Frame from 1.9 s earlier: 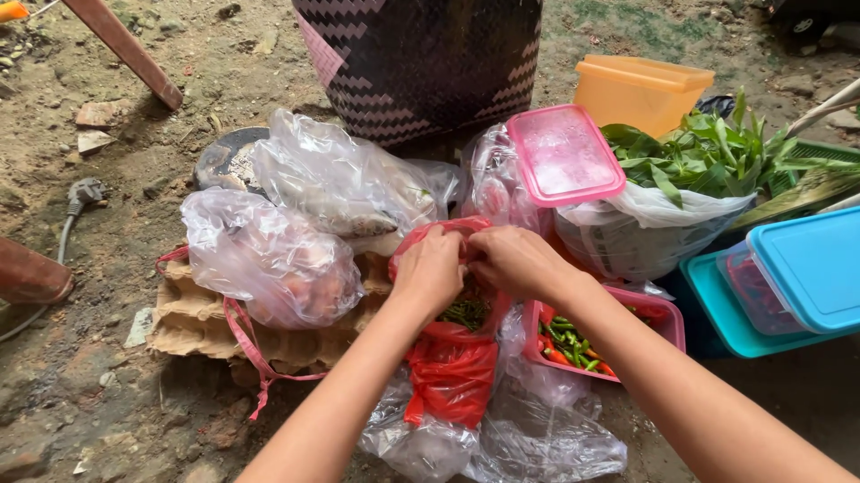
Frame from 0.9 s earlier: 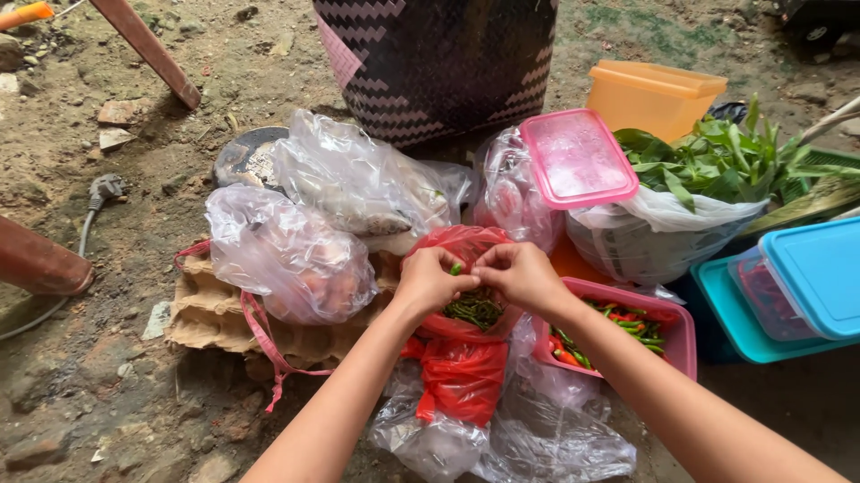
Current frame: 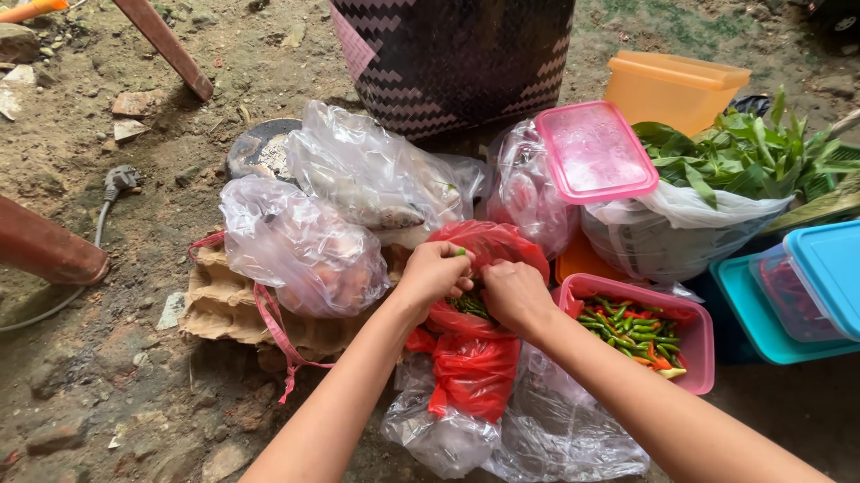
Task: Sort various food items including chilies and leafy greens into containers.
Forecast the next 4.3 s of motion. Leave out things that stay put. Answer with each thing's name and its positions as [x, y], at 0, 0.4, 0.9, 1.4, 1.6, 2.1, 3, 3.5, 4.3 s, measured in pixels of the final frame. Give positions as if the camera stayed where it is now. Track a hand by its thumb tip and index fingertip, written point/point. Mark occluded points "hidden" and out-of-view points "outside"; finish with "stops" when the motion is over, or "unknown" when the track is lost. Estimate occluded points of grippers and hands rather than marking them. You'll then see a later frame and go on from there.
small bunch of green chilies: [460, 252] [455, 264] [472, 269] [483, 268] [473, 264] [507, 267] hidden hidden hidden
left hand: [465, 262]/[471, 261] [476, 270]/[463, 272] [482, 277]/[482, 276] [477, 273]/[485, 272] [485, 267]/[486, 272] [509, 270]/[514, 270] [459, 279]/[461, 278] [464, 280]/[457, 274] [456, 280]/[458, 279]
right hand: [490, 285]/[492, 283] [489, 289]/[494, 279] [497, 267]/[496, 268] [511, 248]/[499, 248] [505, 259]/[495, 258] [530, 265]/[525, 271] [511, 288]/[512, 278] [494, 282]/[494, 279] [488, 290]/[490, 283]

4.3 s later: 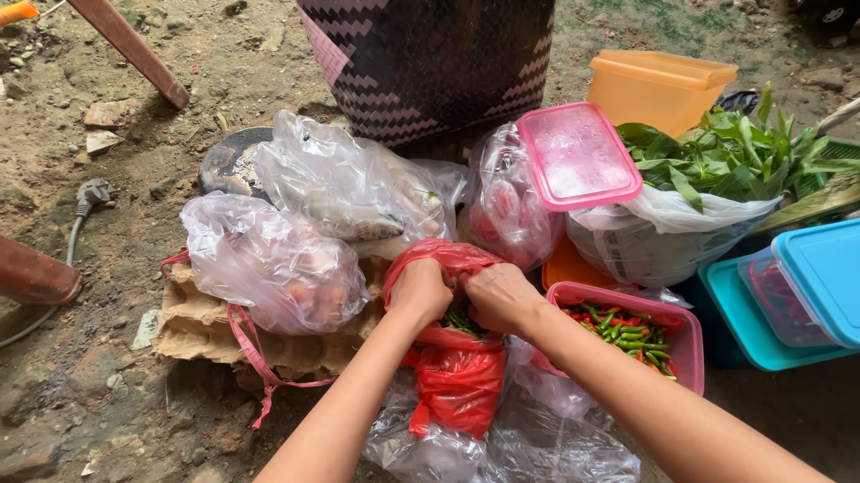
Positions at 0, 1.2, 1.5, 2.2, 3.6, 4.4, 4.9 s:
left hand: [442, 292]/[444, 289] [473, 294]/[466, 291] [486, 298]/[476, 291] [479, 289]/[481, 303] [471, 272]/[487, 274] [440, 305]/[441, 296] [440, 323]/[437, 313]
right hand: [475, 301]/[477, 293] [485, 302]/[486, 292] [491, 303]/[488, 276] [485, 306]/[486, 276] [488, 291]/[478, 296] [478, 301]/[474, 295] [475, 301]/[479, 291]

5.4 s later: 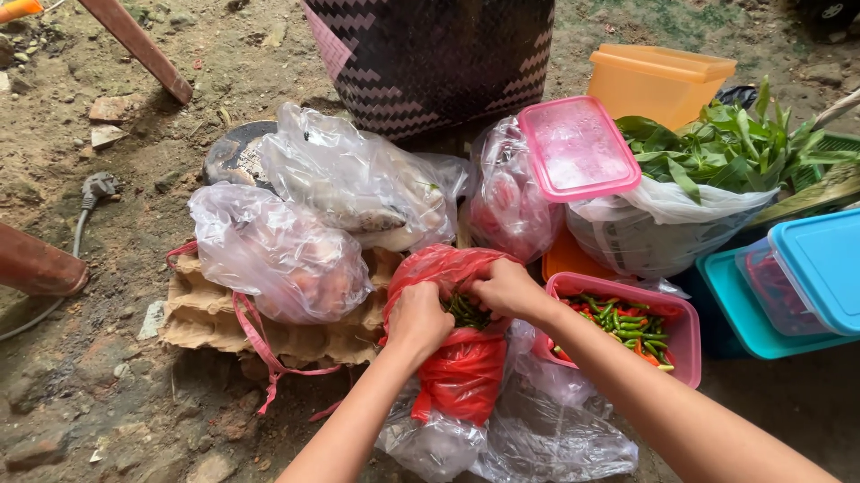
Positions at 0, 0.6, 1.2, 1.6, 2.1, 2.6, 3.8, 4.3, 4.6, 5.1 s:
small bunch of green chilies: hidden hidden hidden hidden [488, 299] [487, 303] [537, 287] hidden hidden hidden
left hand: [440, 313]/[444, 299] [446, 302]/[448, 295] [450, 295]/[450, 293] [453, 288]/[450, 287] [458, 285]/[459, 286] [455, 280]/[459, 278] [477, 280]/[475, 283] [438, 303]/[440, 304] [439, 306]/[441, 304] [456, 296]/[457, 284]
right hand: [470, 286]/[466, 289] [486, 283]/[471, 273] [467, 299]/[463, 291] [469, 292]/[470, 291] [487, 279]/[472, 295] [477, 286]/[471, 296] [539, 261]/[522, 280] [478, 305]/[469, 297] [466, 322]/[456, 311] [476, 295]/[466, 283]

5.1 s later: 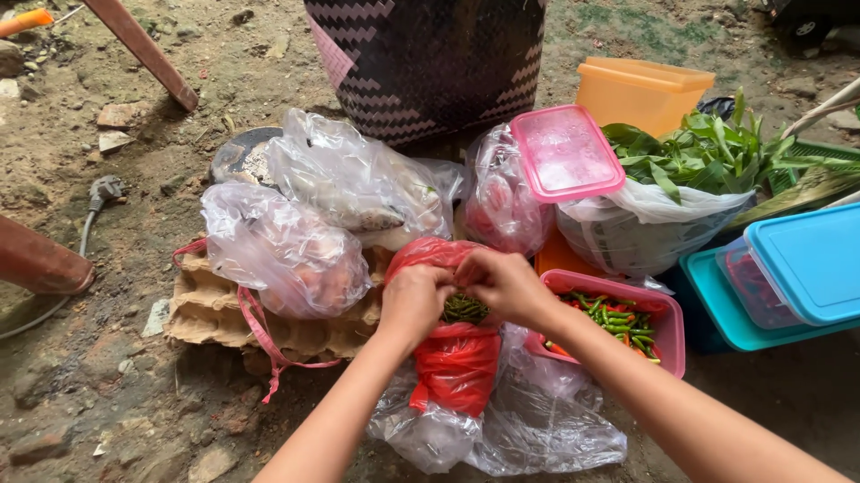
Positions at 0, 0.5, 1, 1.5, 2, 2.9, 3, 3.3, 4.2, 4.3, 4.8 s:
left hand: [451, 291]/[452, 280] [445, 280]/[442, 286] [448, 278]/[438, 282] [437, 279]/[438, 277] [461, 291]/[455, 299] [444, 301]/[446, 306] [457, 303]/[453, 306] [456, 298]/[449, 298] [521, 301]/[533, 291] [469, 303]/[474, 300] [442, 350]/[446, 352]
right hand: [470, 290]/[461, 278] [483, 292]/[475, 288] [472, 302]/[471, 297] [474, 285]/[472, 280] [464, 279]/[461, 283] [476, 299]/[473, 291] [463, 288]/[467, 295] [462, 281]/[465, 291] [522, 246]/[515, 242] [507, 264]/[501, 258] [487, 328]/[476, 312]

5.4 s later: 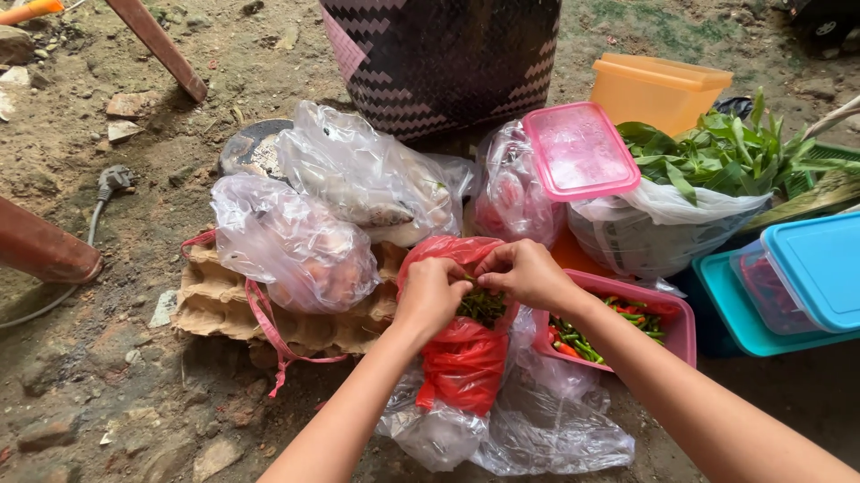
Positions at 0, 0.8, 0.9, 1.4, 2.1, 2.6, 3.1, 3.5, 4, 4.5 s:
small bunch of green chilies: hidden hidden hidden hidden hidden [454, 268] [457, 273] [462, 284] [467, 281] [470, 284]
left hand: [465, 287]/[460, 275] [462, 286]/[465, 285] [462, 286]/[466, 284] [455, 302]/[454, 290] [468, 279]/[464, 271] [454, 273]/[453, 266] [458, 274]/[455, 275] [462, 284]/[461, 280] [465, 288]/[463, 283] [474, 293]/[473, 286]
right hand: [483, 281]/[481, 277] [483, 271]/[477, 271] [486, 271]/[478, 271] [483, 269]/[485, 263] [475, 259]/[474, 263] [478, 290]/[476, 278] [490, 286]/[494, 284] [486, 267]/[493, 263] [473, 289]/[473, 299] [482, 287]/[486, 293]

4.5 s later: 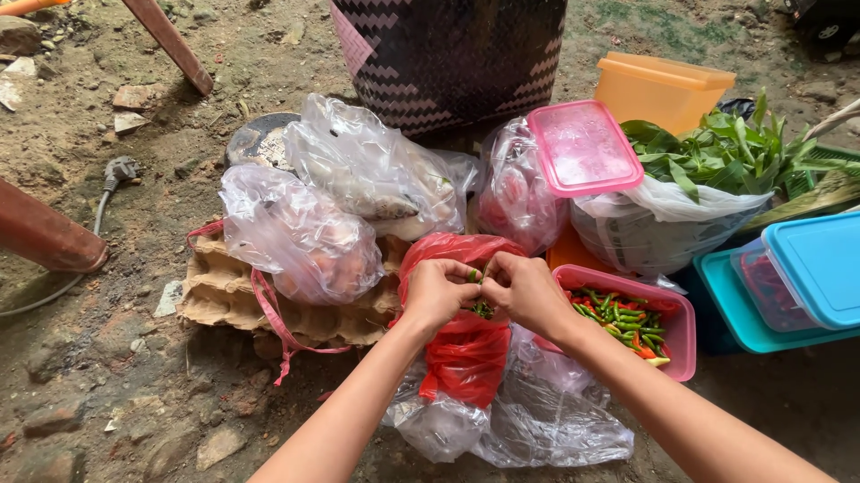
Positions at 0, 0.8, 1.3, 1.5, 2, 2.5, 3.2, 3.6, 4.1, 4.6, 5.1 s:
left hand: [479, 286]/[477, 278] [477, 285]/[478, 279] [476, 289]/[473, 276] [482, 295]/[479, 282] [567, 284]/[575, 274] [465, 298]/[458, 289] [475, 288]/[467, 276] [467, 288]/[469, 277] [467, 287]/[471, 275] [463, 280]/[471, 280] [471, 267]/[466, 263]
right hand: [487, 279]/[491, 285] [481, 277]/[487, 282] [488, 266]/[484, 279] [491, 264]/[493, 276] [548, 204]/[550, 212] [486, 279]/[475, 271] [494, 283]/[497, 278] [493, 284]/[496, 276] [498, 274]/[504, 272] [481, 283]/[479, 283] [484, 271]/[494, 273]

